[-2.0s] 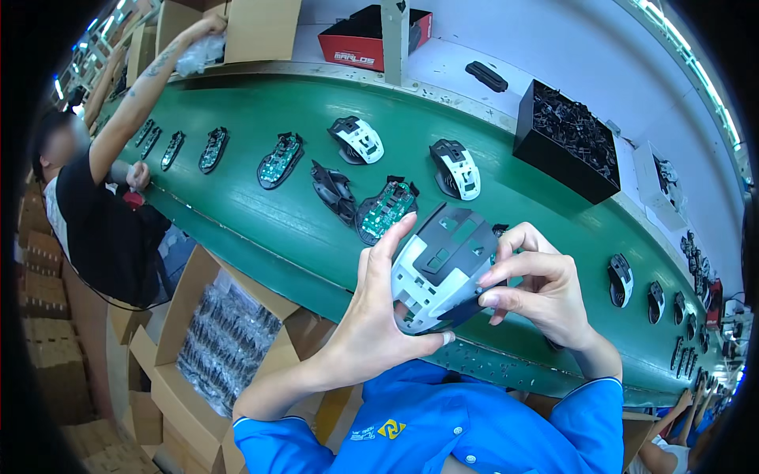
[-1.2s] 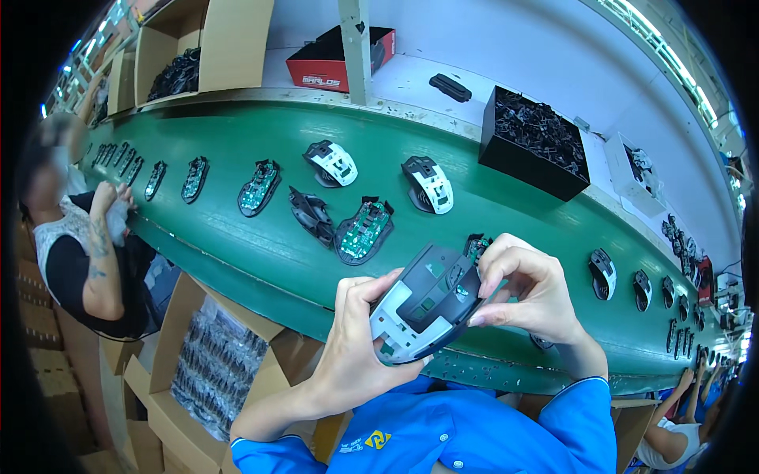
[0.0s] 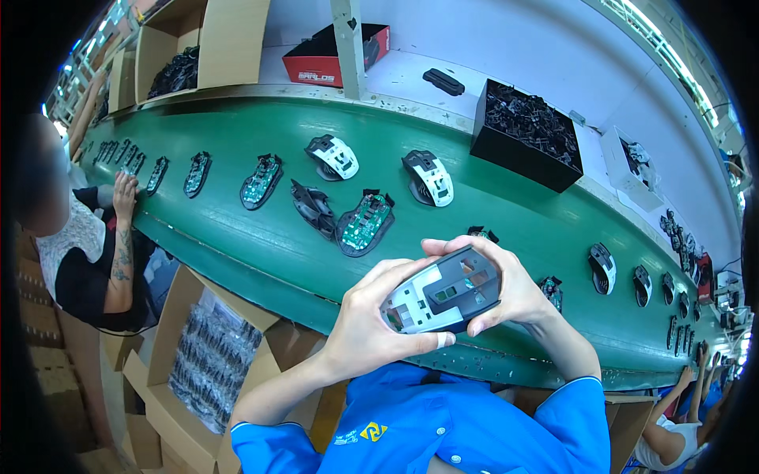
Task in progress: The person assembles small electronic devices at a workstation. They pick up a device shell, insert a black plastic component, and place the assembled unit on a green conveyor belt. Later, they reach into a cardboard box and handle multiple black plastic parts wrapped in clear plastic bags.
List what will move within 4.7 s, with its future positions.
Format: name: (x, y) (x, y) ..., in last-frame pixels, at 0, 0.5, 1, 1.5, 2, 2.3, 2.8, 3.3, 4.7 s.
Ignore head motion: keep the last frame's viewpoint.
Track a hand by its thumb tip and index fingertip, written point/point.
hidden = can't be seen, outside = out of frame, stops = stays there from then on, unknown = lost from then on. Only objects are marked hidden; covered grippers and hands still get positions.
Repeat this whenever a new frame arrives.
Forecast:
black and white mouse shell: (441, 293) (414, 264) (384, 231) (379, 212) (454, 266) (461, 300) (460, 312) (458, 297) (458, 285)
curved black side panel: (465, 322) (404, 302) (369, 276) (348, 215) (446, 244) (464, 282) (441, 291) (438, 278) (432, 260)
small black plastic insert: hidden hidden hidden (566, 110) (469, 286) (473, 304) (463, 305) (459, 298) (461, 272)
left hand: (445, 341)/(431, 262) (387, 297)/(395, 257) (338, 259)/(369, 237) (324, 208)/(388, 220) (425, 249)/(475, 270) (461, 294)/(475, 288) (459, 314)/(474, 278) (448, 295)/(456, 264) (444, 283)/(454, 240)
right hand: (469, 340)/(441, 244) (533, 193)/(524, 159) (540, 121)/(536, 113) (566, 103)/(563, 105) (497, 295)/(491, 278) (500, 314)/(487, 300) (497, 320)/(498, 310) (468, 304)/(474, 245) (462, 289)/(499, 226)

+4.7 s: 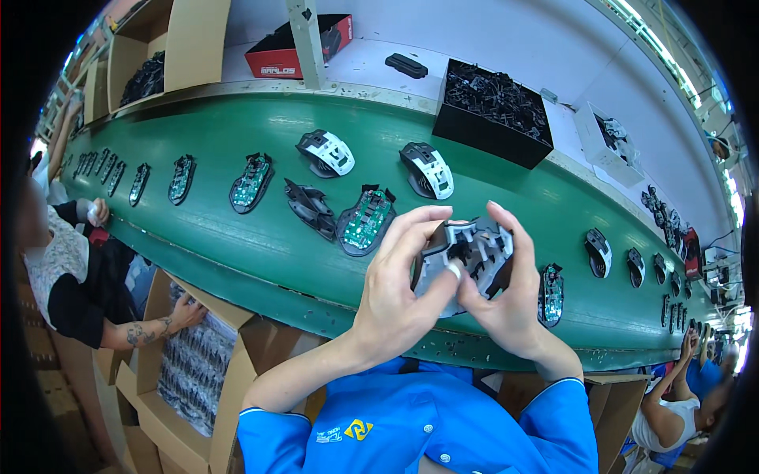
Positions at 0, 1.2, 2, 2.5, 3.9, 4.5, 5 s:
black and white mouse shell: (464, 265) (471, 266) (533, 204) (538, 209) stops
black and white mouse shell: (426, 171) (426, 171) (441, 176) (424, 119) (353, 262) (371, 275) (381, 282)
curved black side panel: (429, 246) (462, 255) hidden hidden hidden hidden hidden
curved black side panel: hidden hidden hidden (340, 232) (386, 313) (400, 316) (403, 323)
small black plastic insert: (460, 256) (481, 270) hidden hidden hidden hidden hidden
left hand: (445, 268)/(450, 224) (448, 290)/(452, 228) (457, 179)/(431, 147) (434, 141)/(412, 105) (366, 340)/(326, 199) (372, 349)/(343, 238) (378, 352)/(350, 238)
right hand: (461, 273)/(494, 206) (466, 285)/(501, 227) (537, 227)/(540, 192) (357, 257)/(354, 235) (406, 308)/(395, 279) (419, 315)/(419, 252) (420, 319)/(424, 253)

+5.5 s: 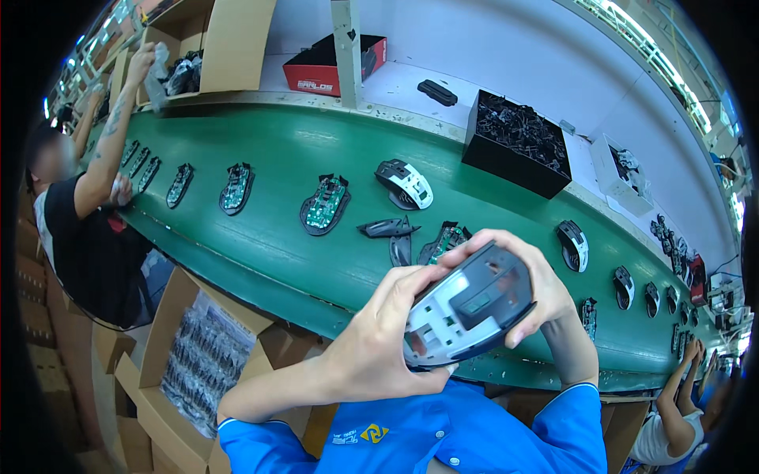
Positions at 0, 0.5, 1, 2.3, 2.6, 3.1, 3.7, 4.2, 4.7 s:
black and white mouse shell: (467, 307) (465, 292) (466, 285) (466, 299) (470, 302) (463, 306) (358, 270) (363, 266) (403, 260)
curved black side panel: (489, 340) (490, 326) (491, 316) (490, 324) (490, 332) (488, 329) (333, 262) (340, 251) (382, 260)
small black plastic insert: hidden hidden hidden hidden hidden hidden (532, 141) (503, 147) (497, 199)
left hand: (446, 362)/(442, 261) (442, 353)/(436, 256) (452, 341)/(447, 249) (441, 354)/(439, 265) (442, 361)/(443, 269) (455, 342)/(449, 266) (311, 247)/(383, 251) (315, 241)/(384, 255) (375, 245)/(424, 254)
right hand: (509, 361)/(460, 244) (517, 337)/(470, 226) (511, 320)/(472, 226) (516, 317)/(463, 242) (511, 335)/(474, 244) (477, 350)/(467, 260) (535, 144)/(534, 136) (506, 144)/(506, 141) (499, 191)/(492, 182)

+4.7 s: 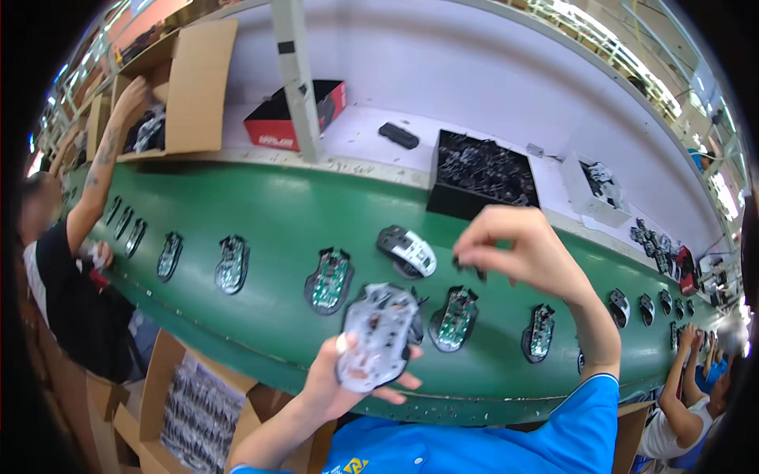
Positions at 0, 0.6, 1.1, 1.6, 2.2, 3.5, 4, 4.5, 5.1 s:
black and white mouse shell: (378, 337) (435, 398) (444, 410) (436, 397) (425, 371) (444, 374) (447, 378) (527, 258) (540, 278)
black and white mouse shell: (407, 251) (407, 251) (407, 251) (407, 251) (407, 251) (407, 251) (407, 251) (435, 254) (426, 242)
curved black side panel: (358, 339) (418, 349) (426, 370) (423, 355) (401, 333) (434, 337) (433, 342) hidden hidden
curved black side panel: (399, 306) (399, 306) (399, 306) (399, 306) (399, 306) (399, 306) (399, 306) (399, 306) (444, 310)
small black plastic insert: (470, 265) (440, 378) (452, 383) (449, 369) (437, 337) (456, 351) (455, 354) hidden hidden
left hand: (348, 330)/(400, 324) (422, 360)/(446, 344) (445, 391)/(454, 356) (441, 368)/(444, 348) (424, 335)/(424, 310) (427, 368)/(425, 323) (430, 371)/(426, 325) (448, 261)/(427, 228) (432, 270)/(403, 223)
right hand: (471, 257)/(463, 248) (484, 388)/(470, 373) (489, 393)/(490, 385) (459, 386)/(457, 327) (441, 363)/(468, 292) (440, 361)/(467, 314) (443, 364)/(465, 318) (535, 274)/(535, 247) (413, 314)/(411, 304)

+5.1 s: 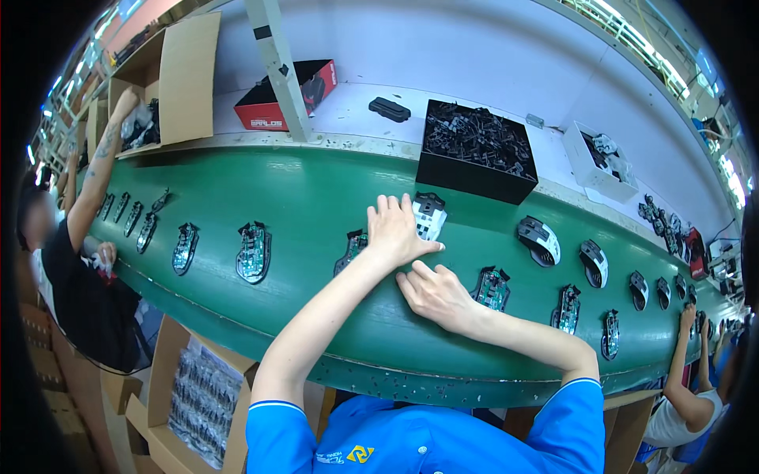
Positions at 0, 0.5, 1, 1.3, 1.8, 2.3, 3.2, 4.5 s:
black and white mouse shell: (427, 218) (430, 217) (429, 310) (427, 321) (432, 340) (452, 352) (435, 343) (342, 320)
curved black side panel: (438, 292) (486, 289) (451, 354) (432, 372) (449, 384) (465, 394) (444, 381) (319, 308)
left hand: (434, 246)/(402, 199) (431, 240)/(420, 212) (426, 386)/(418, 261) (426, 387)/(403, 264) (422, 393)/(402, 294) (435, 400)/(431, 310) (426, 393)/(416, 311) (293, 312)/(372, 307)
right hand: (414, 291)/(412, 280) (516, 264)/(507, 252) (495, 319)/(492, 306) (484, 330)/(484, 312) (477, 362)/(493, 333) (484, 380)/(467, 269) (479, 374)/(443, 279) (528, 169)/(529, 156)

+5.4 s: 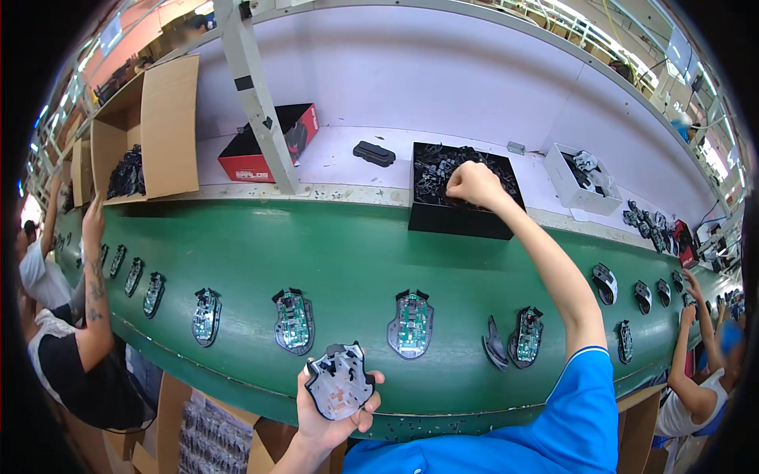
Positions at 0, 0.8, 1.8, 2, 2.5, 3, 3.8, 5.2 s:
black and white mouse shell: (339, 380) (411, 387) (440, 402) (443, 405) (453, 413) (451, 405) (457, 418) (455, 394)
curved black side panel: (312, 379) (399, 357) hidden hidden (435, 390) (426, 385) (435, 394) (422, 379)
small black plastic insert: (451, 196) (415, 376) (449, 398) (452, 411) (458, 416) (456, 402) (458, 415) (453, 386)
left hand: (297, 360)/(355, 351) (376, 368)/(436, 360) (419, 385)/(470, 372) (431, 392)/(472, 382) (452, 411)/(466, 377) (449, 400)/(455, 365) (444, 424)/(468, 370) (440, 386)/(446, 361)
right hand: (452, 191)/(454, 189) (431, 390)/(431, 377) (497, 397)/(482, 388) (497, 411)/(482, 400) (497, 410)/(479, 405) (485, 404)/(470, 399) (499, 408)/(485, 405) (464, 407)/(475, 338)

